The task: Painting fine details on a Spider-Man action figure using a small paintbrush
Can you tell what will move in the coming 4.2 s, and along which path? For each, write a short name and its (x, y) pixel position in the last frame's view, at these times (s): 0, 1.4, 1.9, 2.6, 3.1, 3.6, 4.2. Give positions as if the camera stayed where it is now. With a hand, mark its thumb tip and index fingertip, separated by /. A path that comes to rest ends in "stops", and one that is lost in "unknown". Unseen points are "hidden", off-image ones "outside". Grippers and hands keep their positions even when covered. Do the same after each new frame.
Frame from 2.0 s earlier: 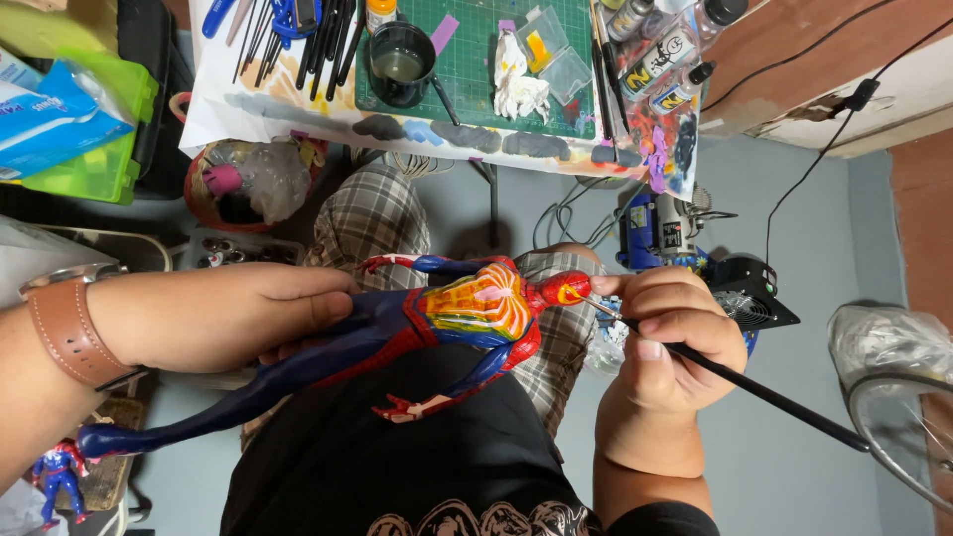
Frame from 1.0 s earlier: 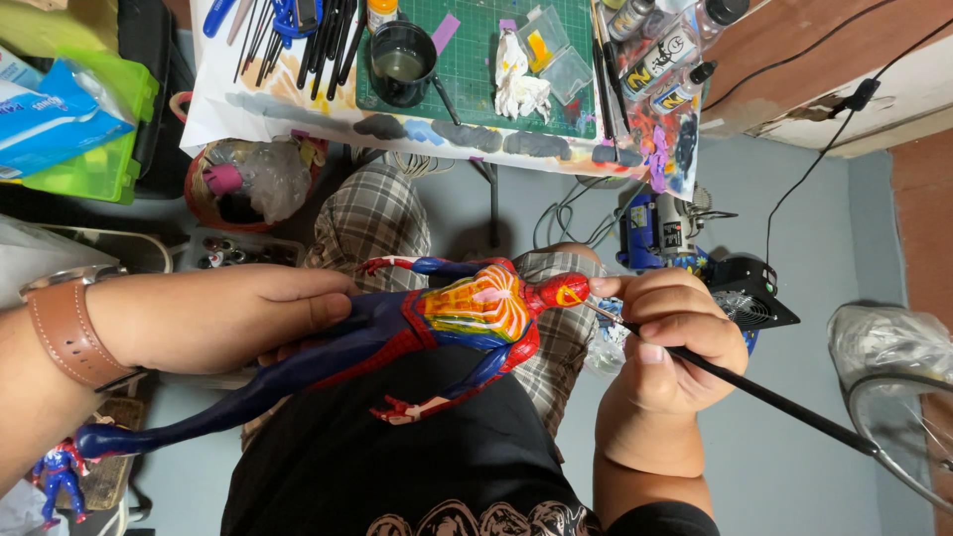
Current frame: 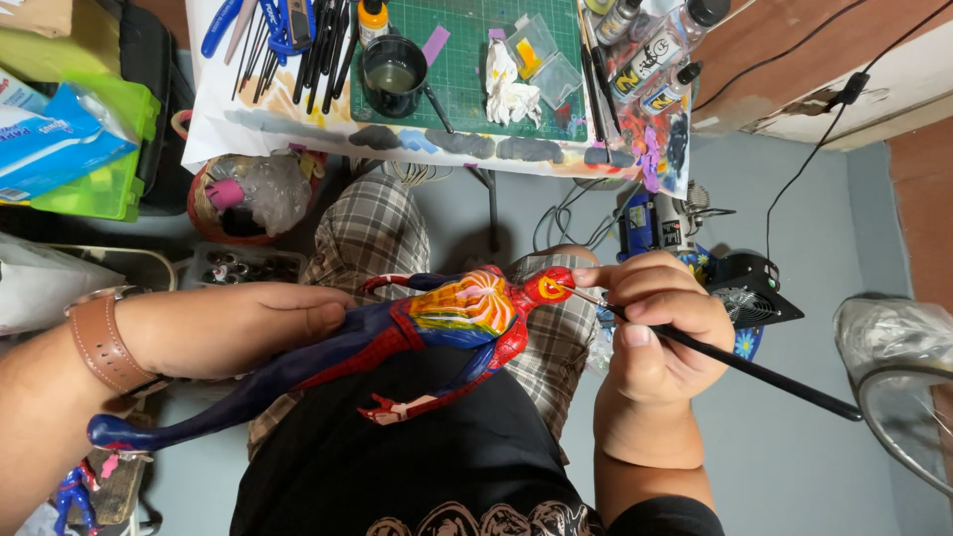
large Spider-Man action figure: (392, 326) (397, 311) (391, 303) (380, 251) (387, 261) (412, 292) (421, 300)
long black paintbrush: (712, 351) (673, 358) (718, 284) (583, 44) (641, 51) (692, 265) (684, 301)
left hand: (339, 313)/(368, 341) (344, 305)/(341, 338) (340, 302)/(358, 320) (343, 264)/(373, 253) (351, 266)/(382, 261) (383, 301)/(402, 307) (384, 313)/(394, 302)
right hand: (630, 324)/(632, 315) (601, 316)/(608, 309) (649, 258)/(651, 252) (558, 43)/(551, 47) (604, 37)/(602, 36) (629, 251)/(643, 233) (619, 278)/(638, 270)

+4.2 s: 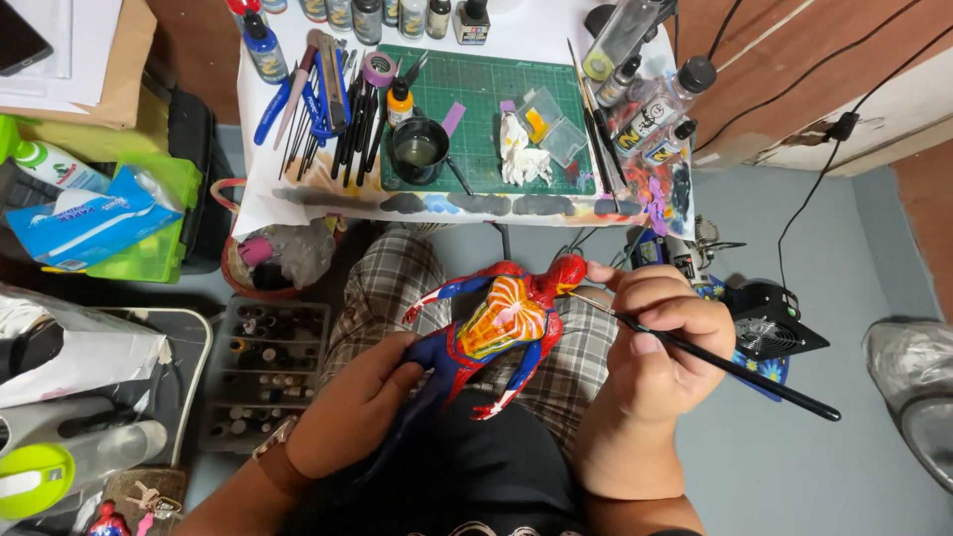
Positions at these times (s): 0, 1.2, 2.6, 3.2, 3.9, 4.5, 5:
long black paintbrush: (700, 353) (701, 358) (706, 347) (711, 348) (712, 354) (689, 350) (662, 357)
right hand: (638, 333)/(655, 324) (636, 330)/(649, 322) (646, 325)/(660, 318) (654, 326)/(664, 319) (651, 329)/(660, 323) (631, 330)/(643, 319) (604, 322)/(617, 318)

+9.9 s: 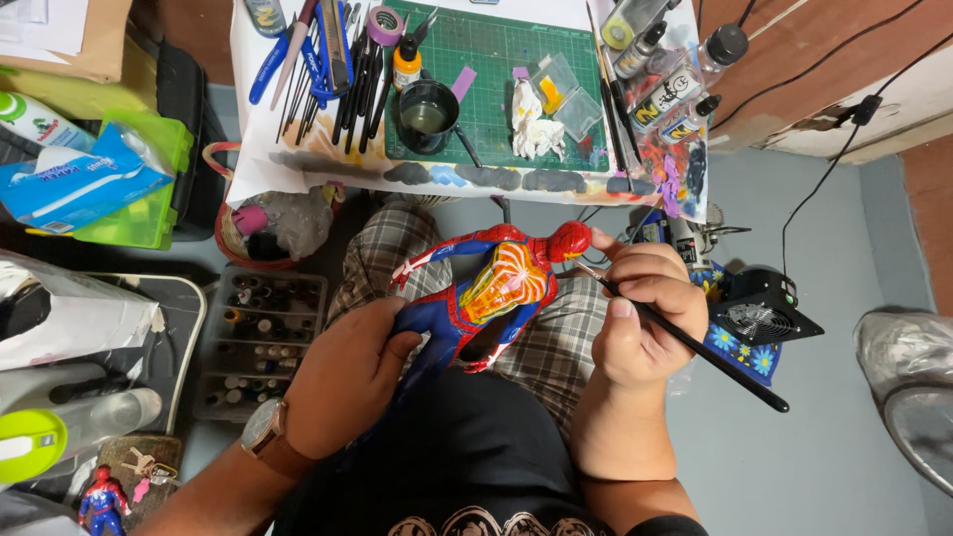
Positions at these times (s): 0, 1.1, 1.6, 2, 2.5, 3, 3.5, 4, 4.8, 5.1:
large Spider-Man action figure: (448, 314) (447, 314) (443, 314) (443, 313) (445, 313) (444, 311) (444, 311) (442, 310) (381, 273) (379, 269)
long black paintbrush: (683, 335) (688, 329) (688, 330) (687, 327) (685, 330) (690, 328) (691, 324) (693, 315) (619, 86) (620, 85)
left hand: (413, 335)/(409, 315) (409, 343)/(396, 309) (408, 345)/(391, 311) (407, 345)/(387, 309) (406, 346)/(387, 305) (407, 345)/(386, 304) (405, 345)/(386, 313) (403, 342)/(384, 306) (346, 308)/(323, 296) (346, 304)/(325, 280)
right hand: (620, 298)/(630, 295) (633, 303)/(649, 298) (633, 305)/(650, 297) (633, 304)/(649, 295) (628, 301)/(646, 295) (634, 300)/(651, 295) (639, 298)/(655, 293) (642, 292)/(657, 285) (591, 82)/(587, 90) (590, 81)/(588, 88)

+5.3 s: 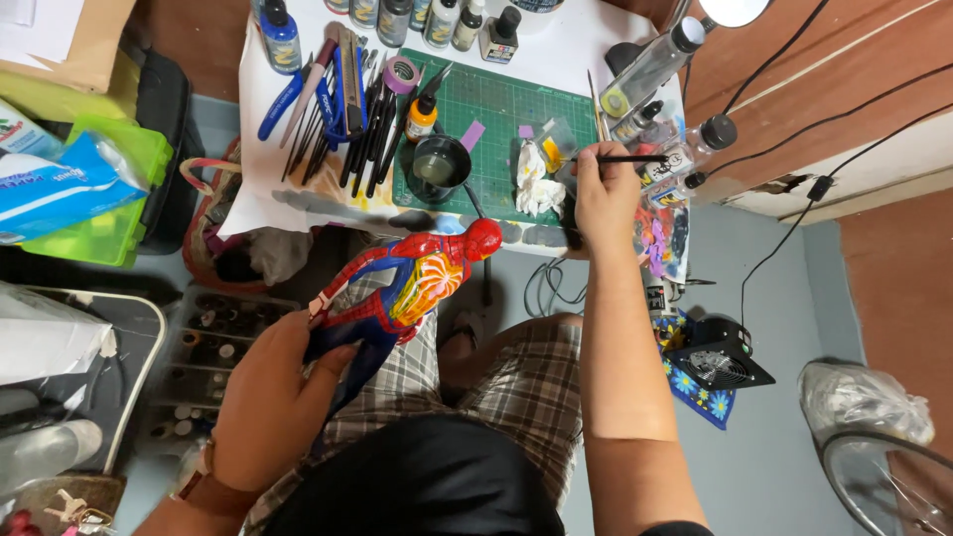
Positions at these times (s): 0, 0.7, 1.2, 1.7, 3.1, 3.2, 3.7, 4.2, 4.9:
large Spider-Man action figure: (378, 316) (407, 330) (425, 359) (431, 363) stops
long black paintbrush: (615, 158) (697, 320) (695, 399) (692, 409) (687, 417) stops
left hand: (343, 352)/(323, 339) (371, 366)/(353, 351) (385, 392)/(374, 348) (388, 394)/(379, 351) (387, 399)/(374, 355) stops
right hand: (588, 153)/(585, 159) (645, 301)/(652, 293) (640, 369)/(654, 360) (637, 369)/(646, 366) (631, 372)/(637, 372) stops

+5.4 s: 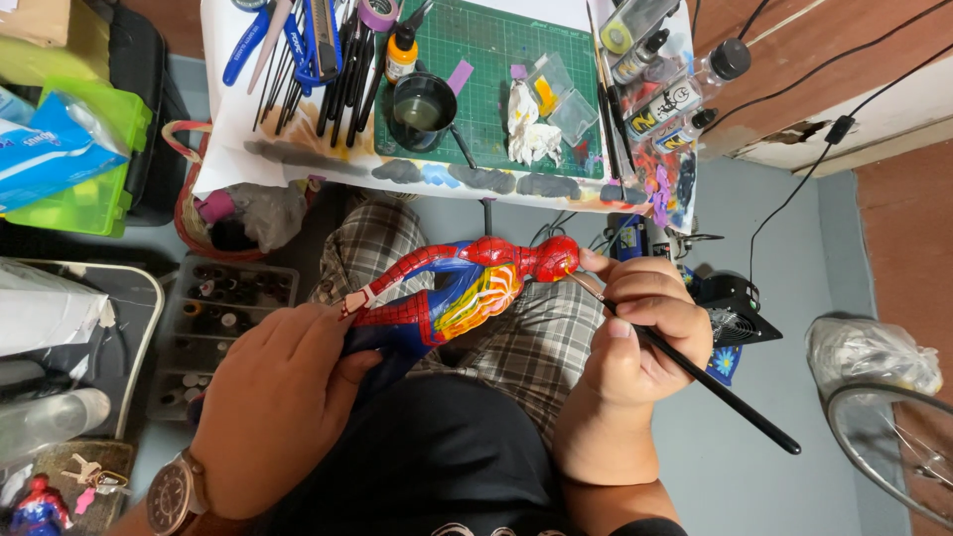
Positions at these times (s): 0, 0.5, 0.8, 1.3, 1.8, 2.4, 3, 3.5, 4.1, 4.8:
large Spider-Man action figure: (415, 322) (417, 324) (421, 320) (418, 319) (418, 319) (417, 320) (418, 319) (418, 318) (372, 291) (375, 274)
long black paintbrush: (683, 362) (688, 354) (683, 352) (679, 352) (681, 353) (679, 355) (677, 357) (682, 357) (654, 114) (620, 81)
left hand: (369, 356)/(350, 312) (371, 358)/(349, 323) (376, 356)/(358, 319) (375, 353)/(359, 312) (376, 353)/(357, 312) (374, 355)/(358, 316) (374, 356)/(357, 312) (375, 354)/(356, 312) (335, 321)/(314, 297) (339, 306)/(323, 284)
right hand: (618, 315)/(628, 316) (628, 317)/(639, 312) (624, 313)/(635, 310) (619, 311)/(628, 308) (616, 312)/(625, 310) (615, 310)/(623, 311) (615, 317)/(620, 314) (617, 318)/(625, 316) (616, 105)/(615, 103) (586, 82)/(583, 85)

